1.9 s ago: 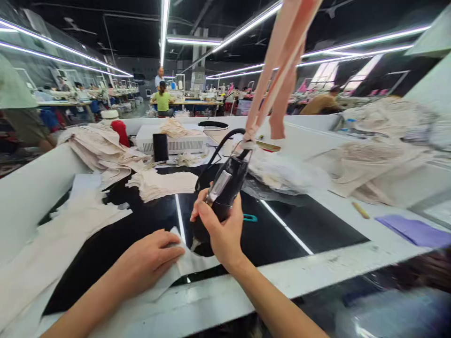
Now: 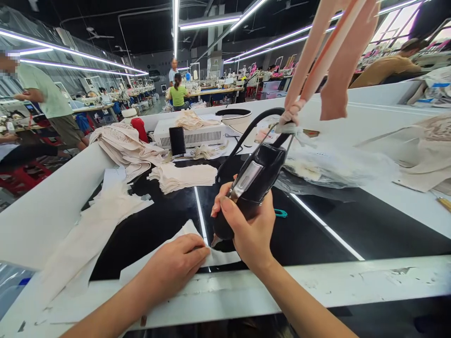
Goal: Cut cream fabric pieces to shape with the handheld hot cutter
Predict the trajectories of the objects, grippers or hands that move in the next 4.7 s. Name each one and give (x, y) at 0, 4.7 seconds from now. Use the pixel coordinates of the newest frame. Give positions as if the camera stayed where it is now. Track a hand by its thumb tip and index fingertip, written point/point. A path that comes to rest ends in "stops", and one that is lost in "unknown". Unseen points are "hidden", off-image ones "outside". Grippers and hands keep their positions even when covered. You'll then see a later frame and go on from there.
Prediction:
black handheld hot cutter: (250, 189) (259, 160)
cream fabric piece: (180, 250) (210, 305)
teal thread snips: (280, 213) (234, 273)
left hand: (206, 256)/(212, 256) (228, 267)/(223, 280)
right hand: (216, 193)/(236, 191) (239, 277)/(216, 267)

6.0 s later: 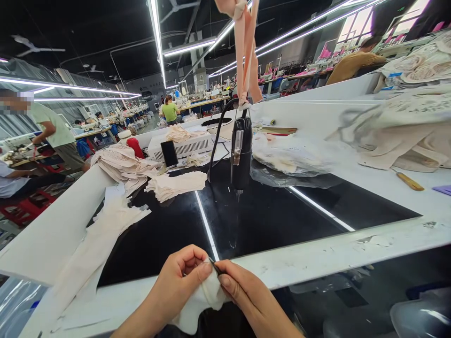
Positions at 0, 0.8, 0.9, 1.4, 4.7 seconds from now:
cream fabric piece: (200, 300) (200, 301) (200, 300) (195, 304) (175, 251)
teal thread snips: (216, 268) (217, 269) (220, 266) (216, 277) (241, 210)
left hand: (217, 263)/(209, 270) (218, 266)/(211, 275) (217, 265)/(211, 274) (211, 277)/(212, 285) (152, 222)/(155, 235)
right hand: (216, 269)/(214, 290) (218, 266)/(217, 288) (220, 266)/(217, 285) (220, 276)/(210, 289) (175, 245)/(178, 242)

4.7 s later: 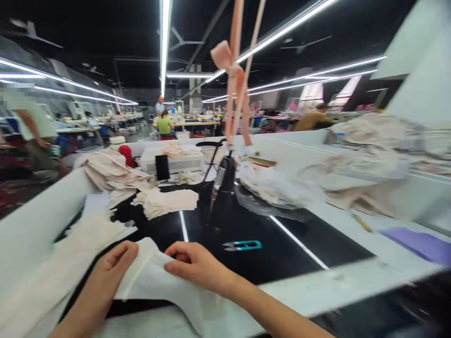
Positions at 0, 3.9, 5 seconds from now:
cream fabric piece: (156, 278) (164, 277) (154, 300)
left hand: (136, 242)/(134, 257) (164, 246)/(164, 267) (165, 253)/(168, 281)
right hand: (158, 270)/(160, 266) (168, 266)/(166, 265) (169, 279)/(170, 248)

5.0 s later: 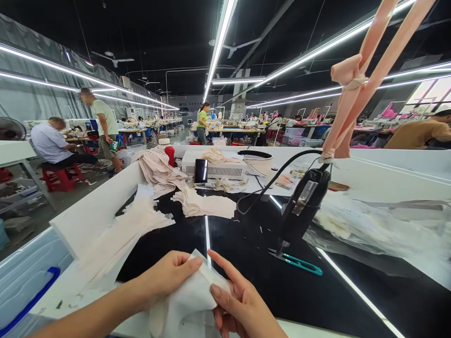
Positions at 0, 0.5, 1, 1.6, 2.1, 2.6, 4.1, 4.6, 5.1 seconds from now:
black handheld hot cutter: (303, 205) (303, 205) (303, 205) (303, 205) (303, 205) (303, 205) (274, 231) stops
cream fabric piece: (192, 296) (197, 301) (207, 317) (186, 261) (175, 254) (180, 260) stops
left hand: (208, 254)/(204, 283) (210, 259)/(192, 280) (200, 302)/(200, 311) (178, 253)/(191, 254) (198, 274)/(207, 267) (207, 298)/(218, 279) (223, 290)/(223, 300) (221, 285)/(221, 293) (218, 295)/(224, 299)
right hand: (210, 281)/(206, 252) (212, 299)/(195, 285) (228, 270)/(224, 278) (220, 237)/(210, 235) (232, 280)/(209, 279) (261, 230)/(291, 196) (242, 241)/(253, 226) stops

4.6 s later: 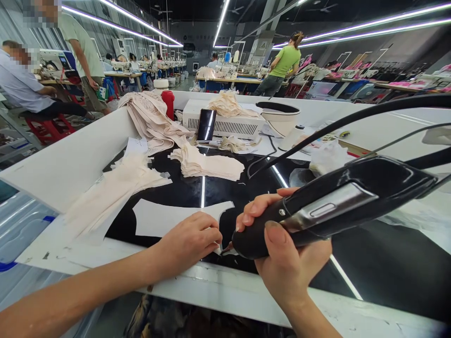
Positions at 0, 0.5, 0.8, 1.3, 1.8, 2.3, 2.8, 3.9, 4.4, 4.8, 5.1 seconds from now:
black handheld hot cutter: (331, 207) (332, 205) (334, 204) (335, 201) (329, 200) (320, 200) (356, 199) (305, 181) (306, 179) (309, 179) (311, 186)
cream fabric piece: (178, 219) (178, 218) (178, 219) (177, 218) (178, 219) (178, 218) (176, 226) (165, 226) stops
left hand: (219, 242)/(218, 248) (214, 250)/(219, 253) (213, 252)/(220, 252) (213, 253)/(218, 253) (214, 254)/(219, 252) (214, 254)/(220, 252) (207, 270)/(210, 266) (218, 239)/(227, 230) stops
right hand: (265, 217)/(283, 195) (265, 214)/(281, 194) (263, 214)/(281, 193) (267, 210)/(286, 190) (262, 211)/(280, 192) (261, 209)/(277, 192) (281, 199)/(304, 186) (265, 179)/(289, 178) (265, 179)/(289, 177) (267, 180)/(290, 178) (268, 187)/(292, 183)

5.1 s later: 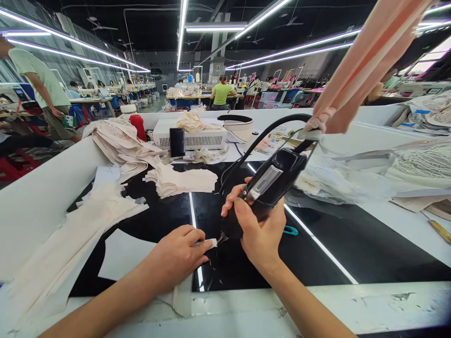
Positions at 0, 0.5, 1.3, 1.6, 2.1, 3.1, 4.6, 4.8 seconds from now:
black handheld hot cutter: (266, 188) (264, 187) (252, 183) (245, 186) (259, 186) (265, 195) (260, 188) (258, 188)
left hand: (205, 255)/(212, 243) (198, 252)/(205, 249) (195, 252)/(203, 255) (196, 255)/(204, 256) (194, 255)/(204, 257) (195, 256)/(203, 258) (178, 259)/(195, 255) (176, 259)/(194, 255)
right hand: (230, 197)/(248, 190) (228, 196)/(246, 188) (219, 192)/(234, 187) (214, 195)/(229, 188) (223, 195)/(240, 187) (228, 201)/(246, 190) (224, 195)/(241, 189) (222, 194)/(240, 191)

